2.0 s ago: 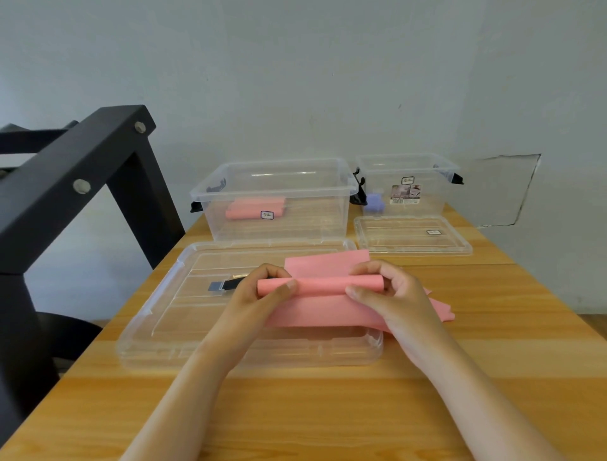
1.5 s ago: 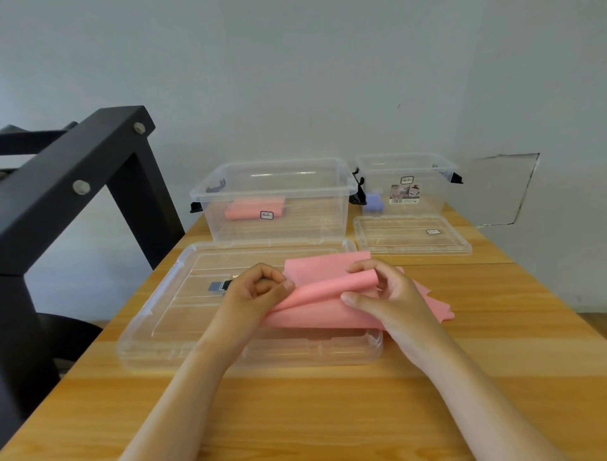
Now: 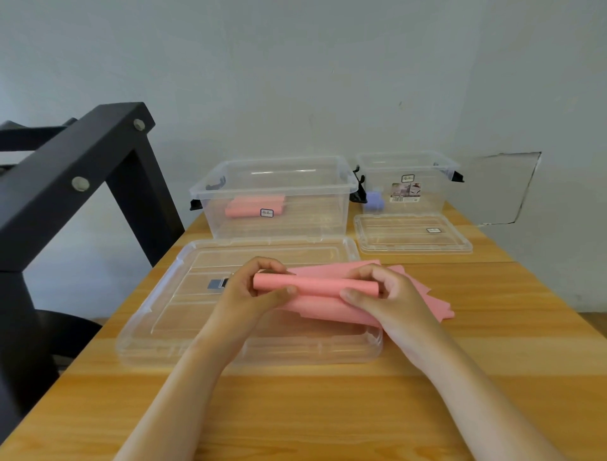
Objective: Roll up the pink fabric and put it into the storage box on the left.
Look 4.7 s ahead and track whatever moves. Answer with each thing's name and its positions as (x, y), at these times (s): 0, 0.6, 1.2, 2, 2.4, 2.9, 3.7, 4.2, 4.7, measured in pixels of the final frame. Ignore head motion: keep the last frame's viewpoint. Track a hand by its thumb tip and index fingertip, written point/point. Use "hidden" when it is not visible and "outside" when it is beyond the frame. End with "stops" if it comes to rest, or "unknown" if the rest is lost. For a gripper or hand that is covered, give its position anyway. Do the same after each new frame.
pink fabric strip: (321, 294) (317, 296) (320, 294) (321, 294) (321, 298) (321, 301) (320, 296) (331, 300) (332, 302)
left hand: (294, 290)/(287, 273) (293, 287)/(280, 270) (296, 290)/(285, 275) (300, 286)/(287, 274) (299, 288)/(286, 274) (302, 289)/(291, 275) (295, 293)/(285, 273) (302, 287)/(291, 269) (294, 274)/(295, 276)
right hand: (339, 291)/(341, 278) (343, 290)/(346, 275) (342, 285)/(343, 270) (346, 285)/(348, 271) (346, 298)/(346, 276) (344, 300)/(348, 278) (345, 286)/(348, 270) (350, 294)/(354, 267) (347, 290)/(353, 273)

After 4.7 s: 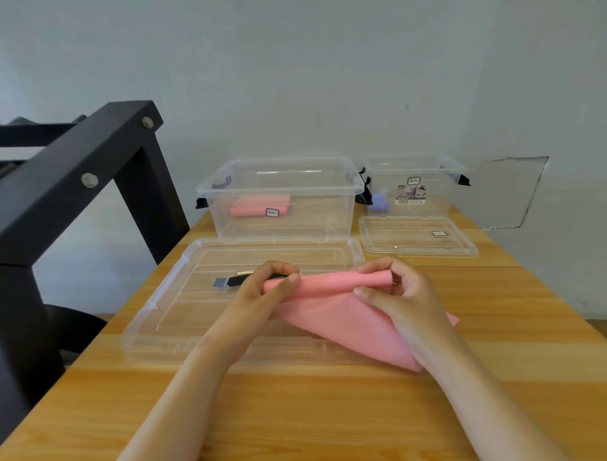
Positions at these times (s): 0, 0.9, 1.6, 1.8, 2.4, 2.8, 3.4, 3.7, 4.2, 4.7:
left hand: (300, 274)/(301, 276) (302, 283)/(294, 274) (298, 275)/(298, 281) (307, 288)/(293, 278) (303, 280)/(300, 274) (300, 287)/(289, 272) (295, 277)/(295, 273) (297, 279)/(292, 267) (297, 282)/(289, 270) (298, 271)/(292, 269)
right hand: (353, 291)/(360, 274) (352, 283)/(351, 280) (349, 293)/(355, 278) (349, 298)/(354, 274) (355, 294)/(361, 278) (357, 279)/(356, 270) (358, 283)/(359, 267) (357, 280)/(359, 269) (354, 284)/(358, 266) (353, 285)/(365, 264)

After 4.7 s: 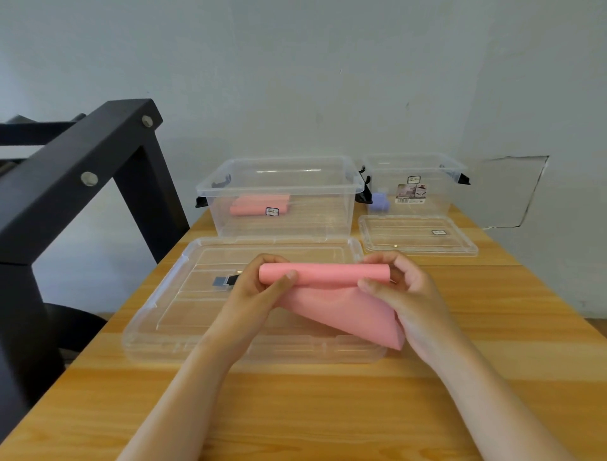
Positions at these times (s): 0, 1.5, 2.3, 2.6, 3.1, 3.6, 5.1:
pink fabric strip: (334, 292) (334, 293) (333, 295) (336, 300) (337, 301) (339, 303) (336, 299)
left hand: (297, 269)/(292, 268) (293, 271)/(296, 271) (296, 275)/(300, 279) (301, 289)/(295, 273) (299, 293)/(296, 277) (298, 280)/(301, 277) (303, 291)/(293, 273)
right hand: (353, 284)/(365, 263) (363, 274)/(367, 262) (364, 281)/(356, 264) (350, 284)/(355, 269) (351, 288)/(354, 269) (356, 290)/(364, 275) (356, 283)/(355, 268)

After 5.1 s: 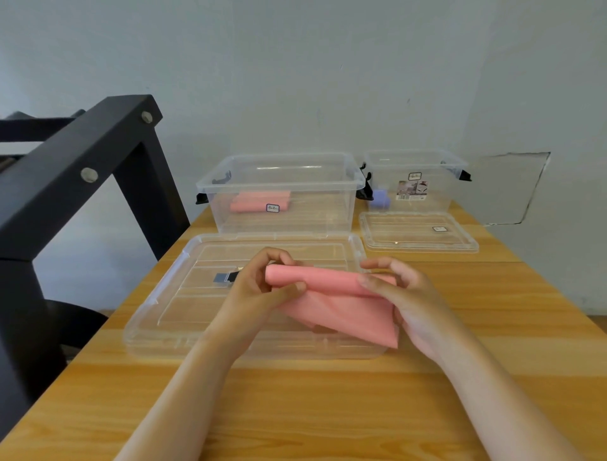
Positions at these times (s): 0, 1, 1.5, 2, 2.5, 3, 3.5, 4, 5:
pink fabric strip: (338, 295) (329, 289) (330, 282) (324, 273) (333, 273) (326, 275) (326, 275) (329, 264) (307, 146)
left hand: (304, 287)/(295, 269) (300, 268)/(299, 265) (302, 283)/(294, 263) (294, 267)/(289, 263) (306, 275)/(300, 264) (289, 262)/(292, 269) (286, 259)/(296, 268) (298, 272)/(302, 260) (280, 147)/(282, 149)
right hand: (358, 279)/(356, 264) (358, 288)/(368, 271) (358, 280)/(361, 269) (363, 274)/(368, 253) (369, 271)/(370, 252) (355, 283)/(361, 249) (356, 285)/(362, 259) (362, 273)/(368, 251) (333, 148)/(337, 142)

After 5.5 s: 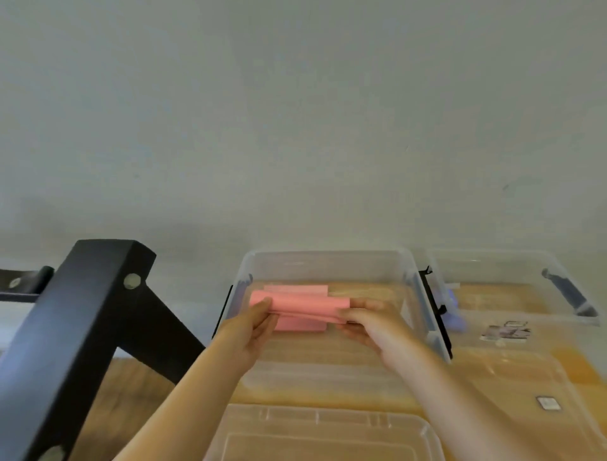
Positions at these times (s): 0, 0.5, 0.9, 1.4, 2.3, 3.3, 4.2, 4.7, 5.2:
pink fabric strip: (300, 305) (299, 316) (302, 297) (286, 332) (286, 335) (281, 330) (299, 344) (298, 337) (294, 329)
left hand: (272, 303)/(271, 301) (280, 322)/(279, 317) (246, 282)/(244, 272) (239, 289)/(244, 297) (239, 290)/(243, 300) (250, 325)/(244, 300) (281, 342)/(290, 336) (283, 333)/(290, 326) (290, 311)/(291, 296)
right hand: (338, 313)/(337, 303) (333, 323)/(335, 313) (335, 309)/(331, 303) (313, 338)/(315, 334) (314, 332)/(329, 337) (331, 343)/(335, 338) (330, 341)/(321, 332) (328, 337)/(321, 331) (320, 317)/(319, 297)

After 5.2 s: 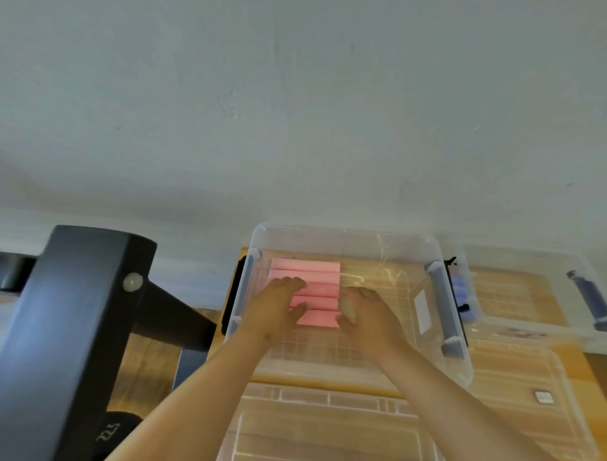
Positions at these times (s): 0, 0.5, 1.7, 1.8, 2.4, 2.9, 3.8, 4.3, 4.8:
large clear lid with black handle: (327, 430) (327, 430) outside outside (342, 353) (343, 300) (337, 306) (332, 310) (332, 310)
left hand: (306, 300)/(306, 281) (324, 390)/(311, 342) outside outside (345, 383)/(347, 357) (330, 295)/(335, 278) (249, 283)/(229, 258) (242, 295)/(214, 288) (236, 292)/(225, 292)
right hand: (338, 310)/(337, 285) (354, 405)/(351, 352) outside outside (394, 393)/(394, 368) (372, 301)/(370, 282) (422, 295)/(424, 287) (415, 306)/(427, 280) (418, 310)/(446, 289)

